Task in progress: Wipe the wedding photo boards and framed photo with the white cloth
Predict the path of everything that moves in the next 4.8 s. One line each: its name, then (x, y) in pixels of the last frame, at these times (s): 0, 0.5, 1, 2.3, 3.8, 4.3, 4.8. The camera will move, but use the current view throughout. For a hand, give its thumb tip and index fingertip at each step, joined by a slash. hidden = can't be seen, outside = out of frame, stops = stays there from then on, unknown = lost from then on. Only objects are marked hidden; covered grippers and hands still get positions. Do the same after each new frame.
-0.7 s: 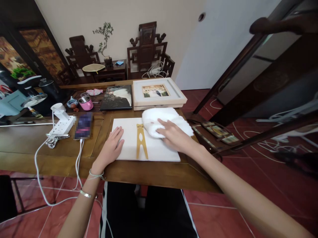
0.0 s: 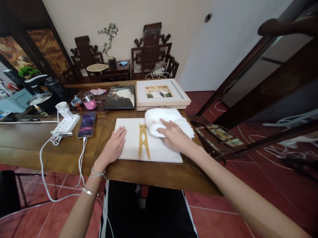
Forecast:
white fluffy cloth: (167, 123) (180, 154) (164, 125) (157, 160) (143, 151) (143, 122) (159, 120)
left hand: (124, 140)/(127, 131) (125, 139)/(128, 130) (125, 140)/(127, 130) (124, 140)/(127, 130) (120, 134)/(120, 123) (124, 137)/(128, 131) (124, 138)/(127, 132)
right hand: (168, 137)/(157, 133) (184, 176)/(168, 175) (161, 135)/(150, 131) (149, 183)/(140, 183) (139, 176)/(132, 175) (139, 132)/(131, 131) (158, 126)/(151, 128)

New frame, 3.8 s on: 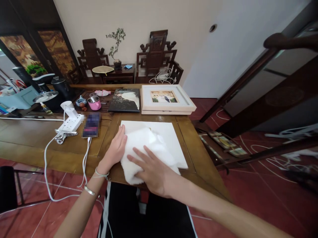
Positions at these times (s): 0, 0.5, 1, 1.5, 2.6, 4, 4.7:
white fluffy cloth: (147, 155) (148, 126) (164, 124) (186, 154) (176, 133) (173, 161) (168, 154)
left hand: (125, 136)/(125, 125) (129, 139)/(133, 133) stops
right hand: (143, 180)/(136, 178) (144, 135)/(136, 133) (164, 130)/(156, 131) (197, 176)/(178, 173) (178, 147)/(165, 144) (167, 185)/(157, 184) (161, 174)/(149, 169)

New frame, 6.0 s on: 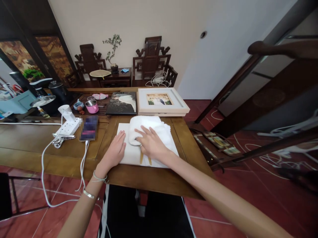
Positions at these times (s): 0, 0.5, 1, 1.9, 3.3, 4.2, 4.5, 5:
white fluffy cloth: (149, 132) (152, 155) (140, 140) (135, 126) (173, 139) (173, 136) (188, 170) (168, 129)
left hand: (126, 143)/(127, 134) (124, 144)/(127, 134) (120, 138)/(121, 128) (127, 143)/(130, 135) stops
right hand: (143, 146)/(136, 141) (147, 180)/(138, 175) (133, 159)/(127, 158) (131, 131)/(124, 131) (172, 155)/(166, 156) (171, 150)/(163, 149) (196, 200)/(184, 201) (161, 136)/(156, 134)

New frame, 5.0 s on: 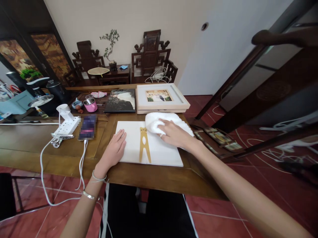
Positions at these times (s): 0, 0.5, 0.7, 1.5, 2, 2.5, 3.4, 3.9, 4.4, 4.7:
white fluffy cloth: (168, 126) (184, 164) (174, 141) (167, 159) (157, 136) (157, 147) (153, 148) (150, 150) (151, 135) (147, 138)
right hand: (160, 134)/(155, 132) (188, 190)/(178, 190) (169, 156)/(163, 155) (167, 183)/(153, 178) (148, 152)/(141, 147) (145, 166)/(138, 157) (141, 166)/(135, 158) (135, 171)/(131, 162) (140, 147)/(135, 141) (132, 154)/(128, 148)

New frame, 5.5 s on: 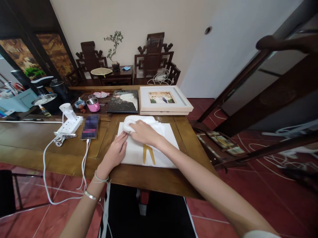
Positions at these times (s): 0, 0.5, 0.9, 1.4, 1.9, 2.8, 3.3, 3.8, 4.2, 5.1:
white fluffy cloth: (143, 127) (172, 129) (187, 162) (171, 127) (189, 169) (190, 173) (167, 130) (169, 165) (158, 129) (156, 131)
right hand: (133, 132)/(130, 132) (165, 129)/(162, 129) (184, 183)/(176, 183) (164, 132)/(160, 132) (199, 195)/(186, 196) (202, 203)/(187, 202) (158, 131)/(154, 132) (170, 192)/(157, 188) (149, 138)/(144, 135) (146, 141)/(140, 136)

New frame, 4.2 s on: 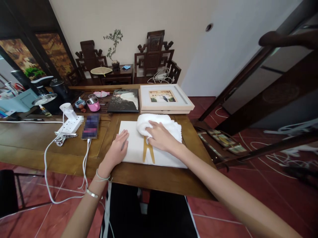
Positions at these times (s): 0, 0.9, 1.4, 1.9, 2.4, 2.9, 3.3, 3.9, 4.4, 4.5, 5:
white fluffy cloth: (159, 128) (157, 130) (159, 165) (150, 131) (155, 160) (144, 125) (156, 123) (183, 148) (174, 131) (178, 140) (177, 139)
right hand: (150, 137)/(144, 134) (146, 140)/(140, 135) (142, 193)/(137, 183) (137, 143)/(134, 137) (154, 192)/(142, 185) (135, 133)/(132, 131) (147, 125)/(145, 126) (185, 167)/(176, 169) (169, 141)/(164, 141) (177, 154)/(171, 155) (176, 151)/(170, 151)

